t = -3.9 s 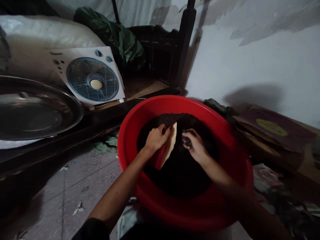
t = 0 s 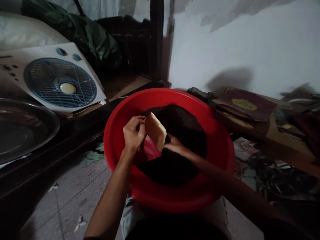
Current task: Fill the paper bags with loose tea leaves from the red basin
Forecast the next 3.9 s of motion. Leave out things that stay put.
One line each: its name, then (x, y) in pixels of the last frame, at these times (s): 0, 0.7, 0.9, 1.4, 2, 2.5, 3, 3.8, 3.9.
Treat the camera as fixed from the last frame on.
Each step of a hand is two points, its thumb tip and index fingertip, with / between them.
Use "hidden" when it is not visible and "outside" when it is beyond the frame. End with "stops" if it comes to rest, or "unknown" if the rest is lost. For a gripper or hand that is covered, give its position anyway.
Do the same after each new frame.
red and kraft paper bag: (153, 137) (152, 141) (152, 141) (143, 133) (148, 134) (152, 135) (153, 140) (155, 141) (155, 142)
left hand: (141, 123)/(146, 123) (145, 122)/(148, 121) (146, 122)/(149, 121) (130, 119)/(134, 118) (138, 120)/(142, 122) (139, 122)/(144, 124) (143, 131)/(147, 132) (154, 137)/(159, 136) (155, 138)/(160, 136)
right hand: (160, 144)/(161, 138) (151, 111)/(153, 112) (148, 113)/(149, 113) (163, 155)/(164, 148) (184, 184)/(168, 173) (182, 149)/(186, 145) (164, 121)/(168, 117) (179, 135)/(178, 138) (168, 134)/(169, 131)

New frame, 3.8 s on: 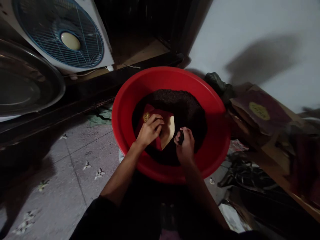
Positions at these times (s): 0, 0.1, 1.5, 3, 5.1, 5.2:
red and kraft paper bag: (160, 128) (160, 129) (158, 124) (159, 122) (151, 120) (151, 120)
left hand: (160, 124)/(164, 124) (161, 125)/(165, 125) (152, 118)/(154, 115) (151, 117)/(154, 118) (140, 114)/(141, 115) (140, 114)/(140, 115)
right hand: (184, 128)/(181, 130) (174, 126)/(175, 122) (170, 118)/(167, 113) (163, 141)/(165, 134) (156, 166)/(151, 157) (156, 164)/(152, 156)

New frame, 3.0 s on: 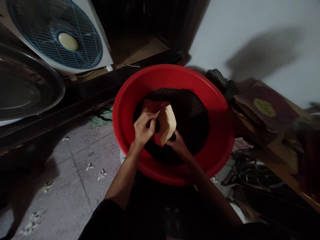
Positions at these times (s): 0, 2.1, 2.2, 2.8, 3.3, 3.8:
red and kraft paper bag: (162, 122) (153, 119) (153, 120) (155, 121) (150, 120) (151, 118)
left hand: (153, 117)/(157, 118) (142, 114)/(142, 115) (141, 114)/(142, 115) (151, 119)/(154, 119) (138, 114)/(140, 113) (140, 113)/(142, 112)
right hand: (165, 140)/(168, 133) (159, 167)/(154, 157) (160, 165)/(155, 156) (165, 119)/(166, 114) (168, 131)/(171, 126) (156, 152)/(158, 146)

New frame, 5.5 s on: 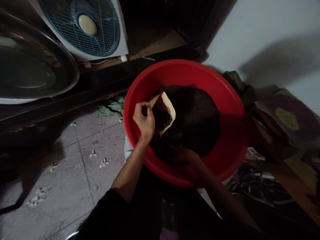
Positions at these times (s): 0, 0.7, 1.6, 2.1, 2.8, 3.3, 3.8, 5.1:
red and kraft paper bag: (162, 113) (161, 113) (166, 115) (167, 116) (168, 118) (177, 117) (177, 125) (174, 116)
left hand: (148, 105)/(149, 105) (148, 104)/(150, 105) (159, 105)/(160, 109) (160, 106)/(162, 110) (159, 106)/(161, 109) (160, 108)/(166, 107) (172, 139)/(179, 122) (157, 120)/(163, 114)

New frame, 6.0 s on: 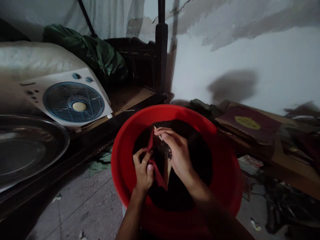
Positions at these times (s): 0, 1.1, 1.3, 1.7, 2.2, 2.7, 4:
red and kraft paper bag: (160, 159) (153, 153) (158, 155) (157, 158) (161, 162) (161, 156) (154, 154)
left hand: (150, 165)/(153, 151) (149, 137)/(154, 138) (152, 139)/(155, 139) (151, 152)/(154, 145) (152, 151)/(155, 153) (147, 149)/(152, 151) (142, 148)/(148, 146)
right hand: (163, 134)/(157, 134) (164, 189)/(163, 165) unknown

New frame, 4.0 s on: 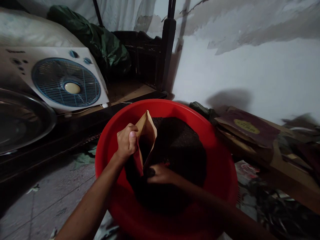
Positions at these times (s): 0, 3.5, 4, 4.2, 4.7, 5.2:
red and kraft paper bag: (145, 142) (150, 143) (152, 143) (152, 143) (148, 140) (148, 140)
right hand: (148, 183)/(146, 175) (152, 173)/(154, 158) (151, 176)/(155, 159) (152, 177)/(155, 159) (178, 140)/(175, 131) (169, 149)/(167, 139)

